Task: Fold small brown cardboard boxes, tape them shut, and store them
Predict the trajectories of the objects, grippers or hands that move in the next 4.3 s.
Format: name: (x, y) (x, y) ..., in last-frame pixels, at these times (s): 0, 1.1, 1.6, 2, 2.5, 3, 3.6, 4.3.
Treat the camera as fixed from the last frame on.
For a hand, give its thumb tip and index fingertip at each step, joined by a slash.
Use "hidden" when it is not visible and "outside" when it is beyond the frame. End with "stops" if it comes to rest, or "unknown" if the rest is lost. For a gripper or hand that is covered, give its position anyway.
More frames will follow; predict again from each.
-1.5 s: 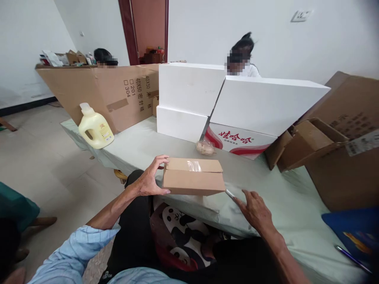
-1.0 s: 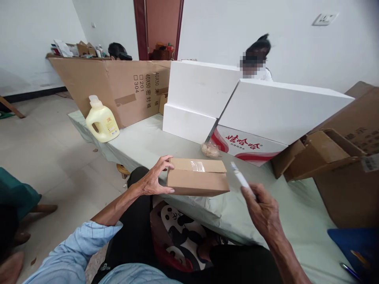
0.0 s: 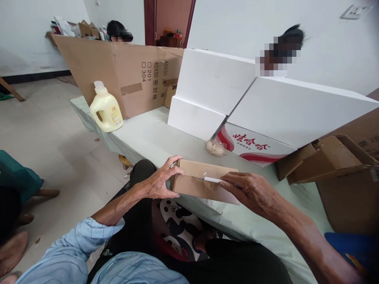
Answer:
small brown cardboard box: (204, 181) (204, 179) (203, 178) (204, 178) (200, 179) (203, 179) (206, 179) (207, 170)
white utility knife: (219, 181) (277, 194) (243, 201) hidden hidden hidden hidden (260, 217)
left hand: (177, 195)/(182, 177) (173, 189)/(179, 172) (173, 191)/(185, 165) (172, 190)/(186, 168) (188, 179)/(193, 165) (168, 186)/(191, 168) (176, 185)/(187, 159) (190, 148)/(174, 134)
right hand: (219, 181)/(223, 189) (270, 190)/(278, 192) (241, 192)/(238, 189) (219, 186)/(222, 176) (212, 193)/(222, 189) (216, 195)/(220, 179) (221, 191)/(229, 182) (225, 185)/(226, 182)

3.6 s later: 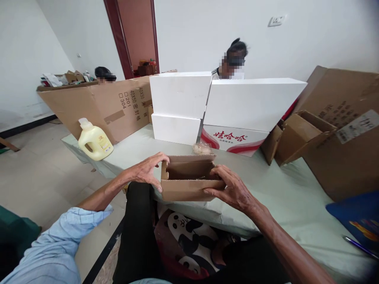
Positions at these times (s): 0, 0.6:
small brown cardboard box: (188, 181) (191, 172)
left hand: (163, 193)/(169, 166) (173, 156)/(155, 147)
right hand: (204, 188)/(210, 178) (209, 181)/(211, 179)

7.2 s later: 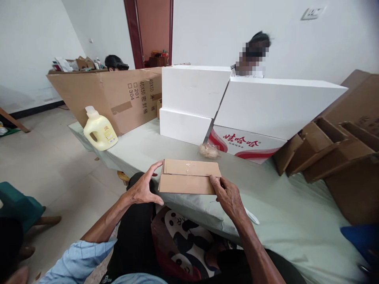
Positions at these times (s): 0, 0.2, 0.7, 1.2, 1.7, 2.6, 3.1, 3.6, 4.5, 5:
small brown cardboard box: (189, 177) (188, 176) (187, 177) (186, 179) (186, 179) (185, 179) (183, 181) (184, 184) (188, 183) (188, 183)
white utility knife: (249, 214) (249, 204) (250, 187) (195, 181) (193, 177) (230, 199) (244, 206) stops
strip of clear tape: (188, 168) (188, 166) (188, 168) (185, 170) (186, 170) hidden hidden hidden hidden (179, 182)
left hand: (165, 199)/(162, 162) (165, 192)/(160, 161) (162, 196)/(160, 168) (162, 199)/(161, 171) (163, 200)/(162, 171) (160, 205)/(164, 171) (163, 172)/(163, 173) (178, 174)/(178, 174) (177, 177)/(177, 183) (175, 176)/(175, 182)
right hand: (211, 174)/(214, 189) (220, 181)/(218, 183) (245, 191)/(243, 193) (200, 183)/(201, 185) (200, 176)/(206, 183) (232, 196)/(231, 194) (197, 189)/(198, 182) (195, 192)/(198, 188) (194, 188)/(198, 174) (193, 185)/(199, 165)

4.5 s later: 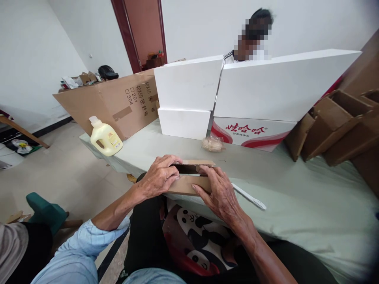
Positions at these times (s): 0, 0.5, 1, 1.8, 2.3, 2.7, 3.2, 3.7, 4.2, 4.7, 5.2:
small brown cardboard box: (188, 178) (188, 178) (187, 178) (183, 184) (182, 185) (183, 186) (184, 188) (183, 193) (185, 197) stops
strip of clear tape: hidden (180, 177) (178, 176) (175, 169) (176, 169) (177, 171) (178, 175) (179, 179) (182, 187) stops
left hand: (177, 173)/(177, 179) (175, 173)/(176, 178) (175, 177)/(178, 183) (178, 166)/(173, 171) (179, 170)/(174, 173) (184, 179)/(183, 178) (185, 177)/(178, 183) (183, 171)/(177, 176) (182, 195)/(181, 195) (184, 191)/(179, 197) (180, 191)/(177, 196)
right hand: (195, 182)/(197, 168) (194, 179)/(197, 159) (195, 178)/(197, 164) (195, 187)/(196, 172) (195, 188)/(196, 174) (195, 188)/(196, 175) (194, 191)/(197, 177) (196, 198)/(198, 186) (195, 203)/(199, 191) stops

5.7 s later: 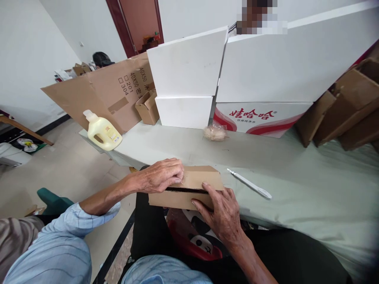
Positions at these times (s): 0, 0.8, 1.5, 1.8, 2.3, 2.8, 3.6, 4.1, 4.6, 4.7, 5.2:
small brown cardboard box: (186, 189) (187, 188) (192, 183) (193, 185) (192, 186) (192, 181) (186, 166) (185, 168) (195, 169) (197, 167) (189, 170)
strip of clear tape: (183, 178) (187, 171) (208, 127) (213, 122) (216, 131) hidden hidden hidden hidden hidden hidden
left hand: (181, 179)/(177, 184) (190, 168)/(180, 170) (206, 124)/(203, 127) (211, 118)/(212, 121) (212, 132)/(211, 135) (208, 126)/(213, 125) (171, 167)/(179, 151) (152, 184)/(171, 161) (162, 180)/(166, 157) (164, 172)/(159, 150) (171, 146)/(154, 138)
right hand: (197, 196)/(200, 181) (197, 195)/(200, 180) (207, 202)/(206, 190) (206, 203)/(206, 195) (202, 204)/(201, 200) (208, 193)/(208, 182) (200, 177)/(196, 156) (202, 182)/(207, 163) (223, 174)/(235, 165) (228, 173)/(239, 166) (211, 190)/(211, 191)

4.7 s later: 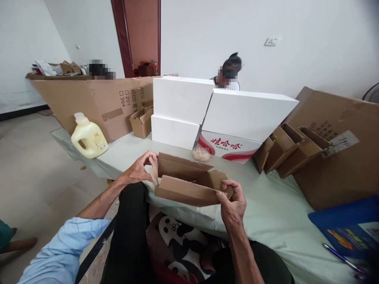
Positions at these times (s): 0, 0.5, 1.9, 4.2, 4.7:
small brown cardboard box: (189, 181) (183, 184) (320, 167) hidden (279, 147)
small brown cardboard box: (142, 123) (142, 123) (142, 123) (144, 123) (139, 143)
left hand: (159, 184)/(156, 162) (166, 160)/(150, 151) (155, 171)/(153, 169) (144, 123)/(143, 122) (127, 149)/(124, 152)
right hand: (214, 188)/(221, 183) (200, 203)/(198, 205) (296, 191)/(297, 202) unknown

